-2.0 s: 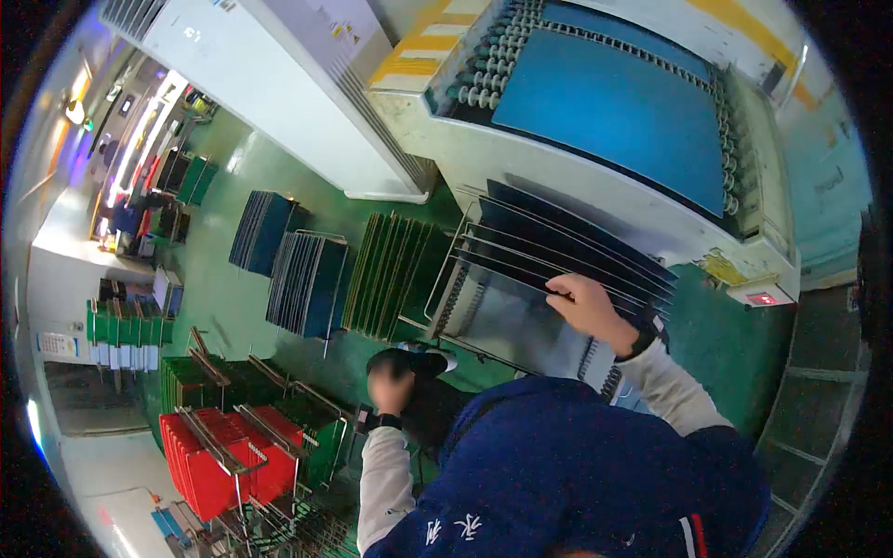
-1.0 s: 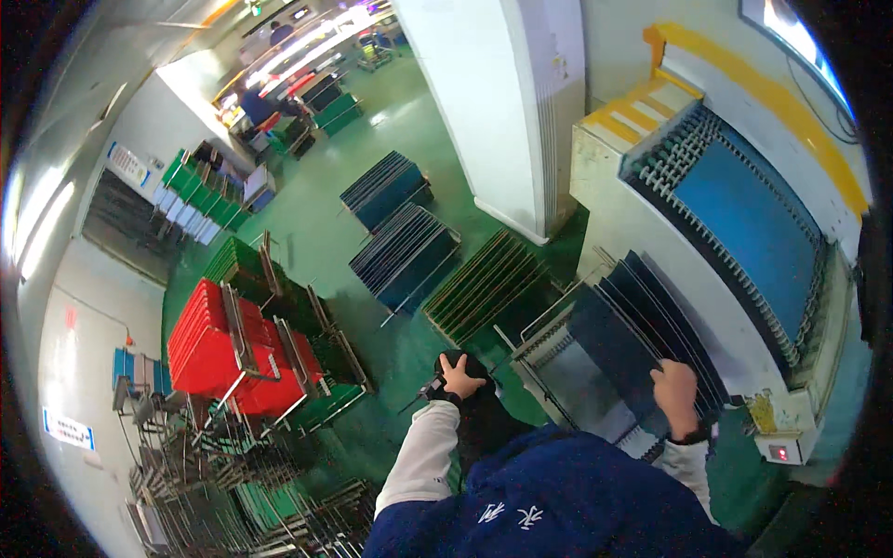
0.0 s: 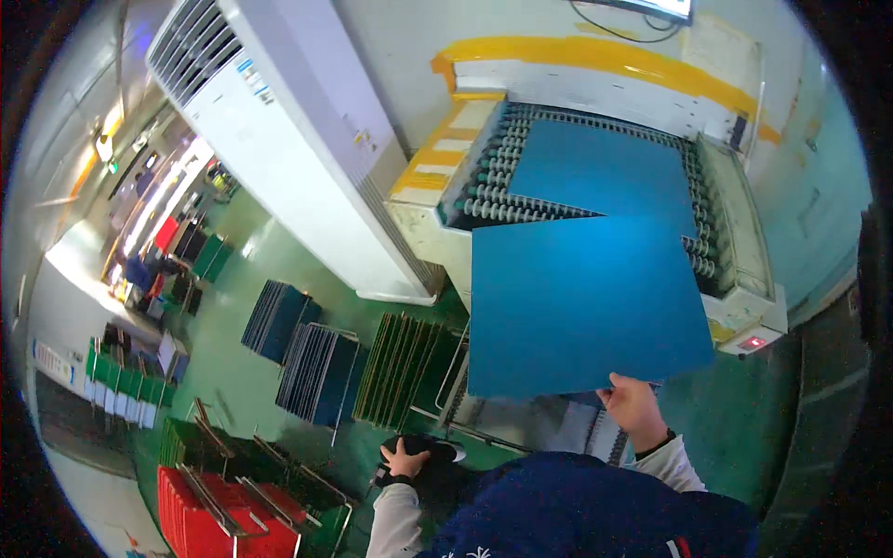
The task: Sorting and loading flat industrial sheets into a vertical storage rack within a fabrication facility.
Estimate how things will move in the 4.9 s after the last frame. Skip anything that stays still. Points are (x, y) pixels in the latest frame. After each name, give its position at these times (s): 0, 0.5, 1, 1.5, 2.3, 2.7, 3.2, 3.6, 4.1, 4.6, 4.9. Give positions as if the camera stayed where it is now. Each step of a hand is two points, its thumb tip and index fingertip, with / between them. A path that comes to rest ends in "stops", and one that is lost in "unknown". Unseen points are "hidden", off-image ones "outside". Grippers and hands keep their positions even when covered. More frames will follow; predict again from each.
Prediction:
blue flat sheet: (586, 304) (612, 287) (628, 272) (635, 256) (558, 271) (556, 264) (555, 262) (555, 254) (545, 260) (501, 306) (501, 306)
left hand: (429, 455)/(401, 438) (424, 453)/(396, 437) (419, 456)/(393, 440) (422, 454)/(394, 441) outside (552, 553)/outside outside (565, 523)/outside outside outside outside
right hand: (618, 372)/(613, 369) (602, 365)/(594, 371) (595, 354)/(588, 362) (597, 338)/(591, 346) (606, 311)/(597, 318) (607, 298)/(596, 303) (610, 285)/(600, 289) (610, 274)/(598, 280) (609, 280)/(598, 278) (601, 315)/(591, 316) (587, 337)/(578, 340)

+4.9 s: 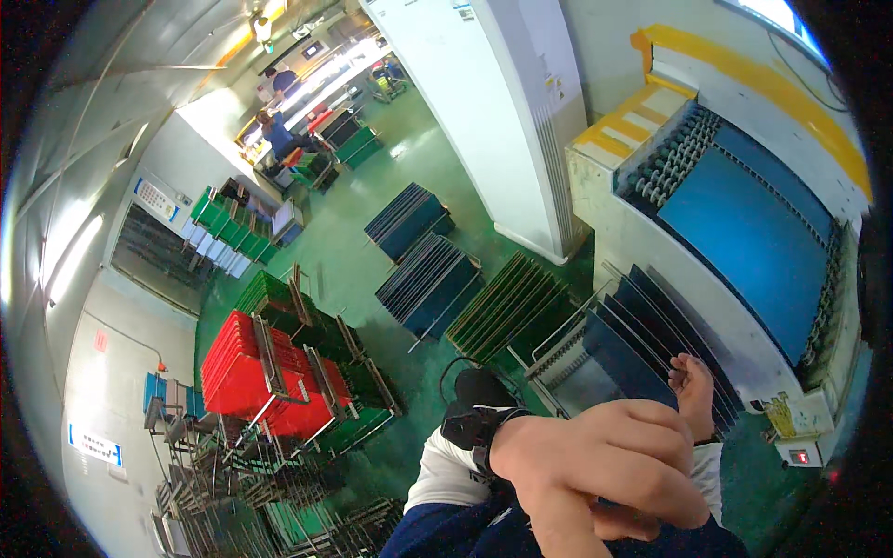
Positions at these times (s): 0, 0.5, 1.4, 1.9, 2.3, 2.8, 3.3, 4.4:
blue flat sheet: (628, 363) (628, 363) (628, 363) (628, 363) (628, 363) (628, 363) (594, 365) (636, 358)
left hand: (624, 512)/(639, 553) (618, 530)/outside (642, 542)/outside (626, 543)/outside outside outside outside (483, 391)/(478, 390)
right hand: (693, 358)/(684, 357) (680, 367)/(675, 365) (663, 375)/(665, 368) (657, 380)/(661, 366) (656, 381)/(662, 370) (653, 385)/(661, 378) (655, 383)/(663, 377) (709, 372)/(721, 355)

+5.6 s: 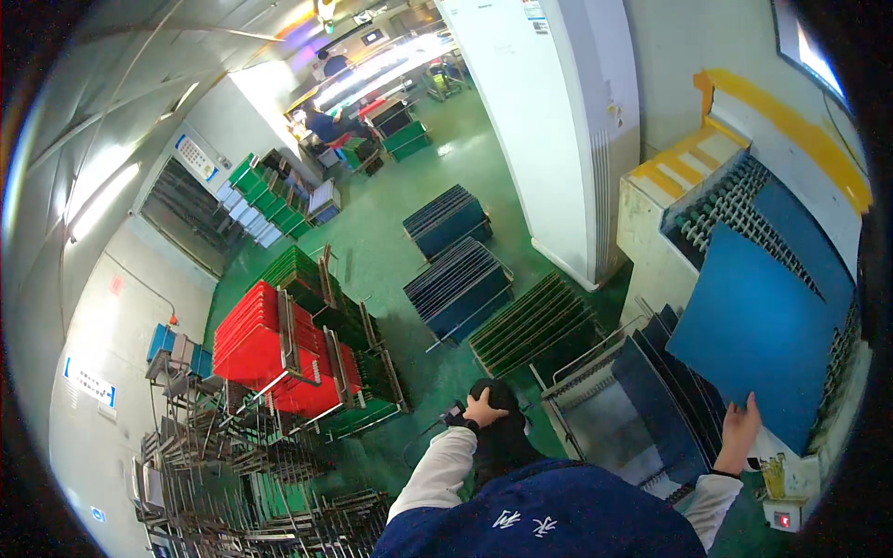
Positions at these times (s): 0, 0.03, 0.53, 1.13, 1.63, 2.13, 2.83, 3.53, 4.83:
blue flat sheet: (760, 332) (761, 331) (765, 321) (820, 307) (800, 284) stops
right hand: (756, 396)/(751, 392) (756, 395)/(751, 391) (743, 378)/(732, 379) (748, 361)/(739, 361) (749, 346)/(738, 342) (672, 408)/(678, 399) (669, 413)/(676, 405) (666, 418)/(677, 399) (661, 417)/(670, 403)

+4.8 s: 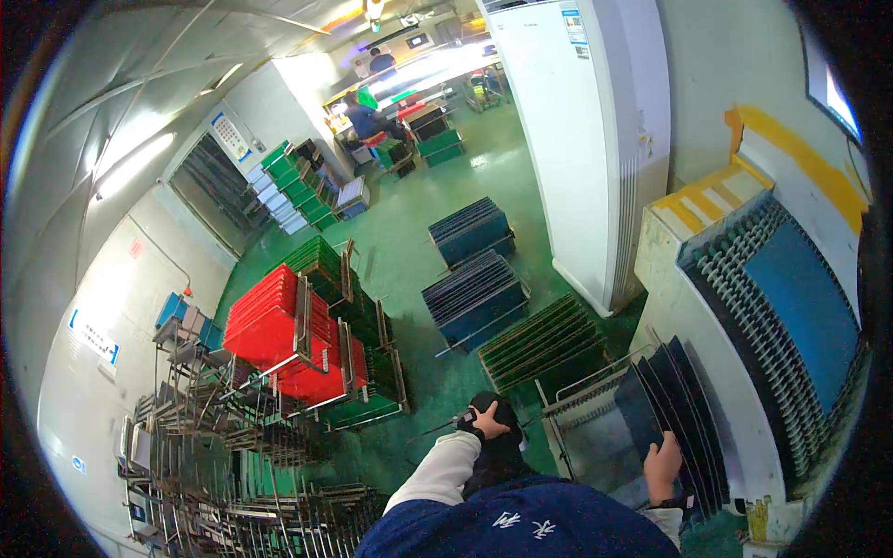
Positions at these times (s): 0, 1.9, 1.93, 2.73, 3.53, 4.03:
blue flat sheet: (645, 423) (741, 371) (743, 370) (775, 361) (794, 357) (792, 330)
left hand: (512, 430)/(495, 400) (514, 438)/(507, 403) (510, 441)/(504, 406) (486, 438)/(484, 404) (497, 438)/(488, 400) (498, 436)/(489, 399)
right hand: (656, 447)/(667, 434) (737, 451)/(744, 443) (735, 450)/(742, 441) (741, 417)/(735, 418) (756, 400)/(741, 398) (730, 402)/(714, 404)

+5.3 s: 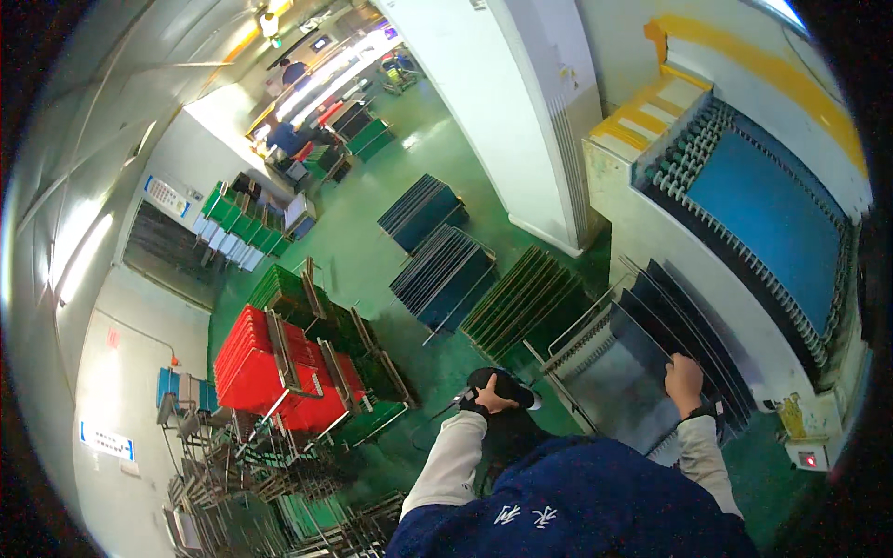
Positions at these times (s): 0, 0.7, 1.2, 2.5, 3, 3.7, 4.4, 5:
blue flat sheet: (652, 352) (684, 333) (728, 277) (727, 303) (727, 298) (732, 292) (731, 287) (774, 268)
right hand: (669, 367)/(674, 364) (745, 349)/(755, 331) (759, 368)/(758, 353) (724, 369)/(712, 369) (726, 368)/(713, 366) (730, 359)/(719, 360) (733, 352)/(721, 351) (740, 335)/(733, 337)

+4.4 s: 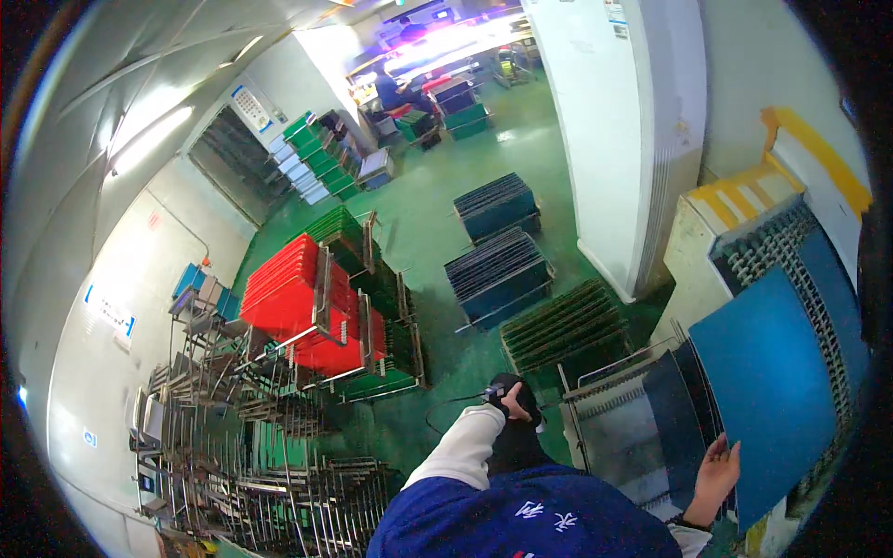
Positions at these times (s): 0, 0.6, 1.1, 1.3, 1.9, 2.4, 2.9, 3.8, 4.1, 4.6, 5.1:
blue flat sheet: (767, 384) (806, 381) (809, 359) (807, 342) stops
left hand: (534, 419)/(527, 381) (521, 419)/(515, 382) (524, 421)/(515, 385) (537, 421)/(526, 383) (536, 422)/(527, 382) (532, 422)/(527, 381) (532, 423)/(523, 384) (527, 413)/(510, 382) (532, 399)/(513, 376) stops
right hand: (741, 449)/(732, 443) (754, 436)/(747, 434) (774, 406)/(762, 403) (778, 409)/(767, 406) (694, 415)/(704, 403) (695, 441)/(705, 435) (699, 438)/(711, 431) (702, 443)/(713, 436) (702, 445)/(716, 437) (702, 442)/(711, 439) (705, 430)/(712, 432)

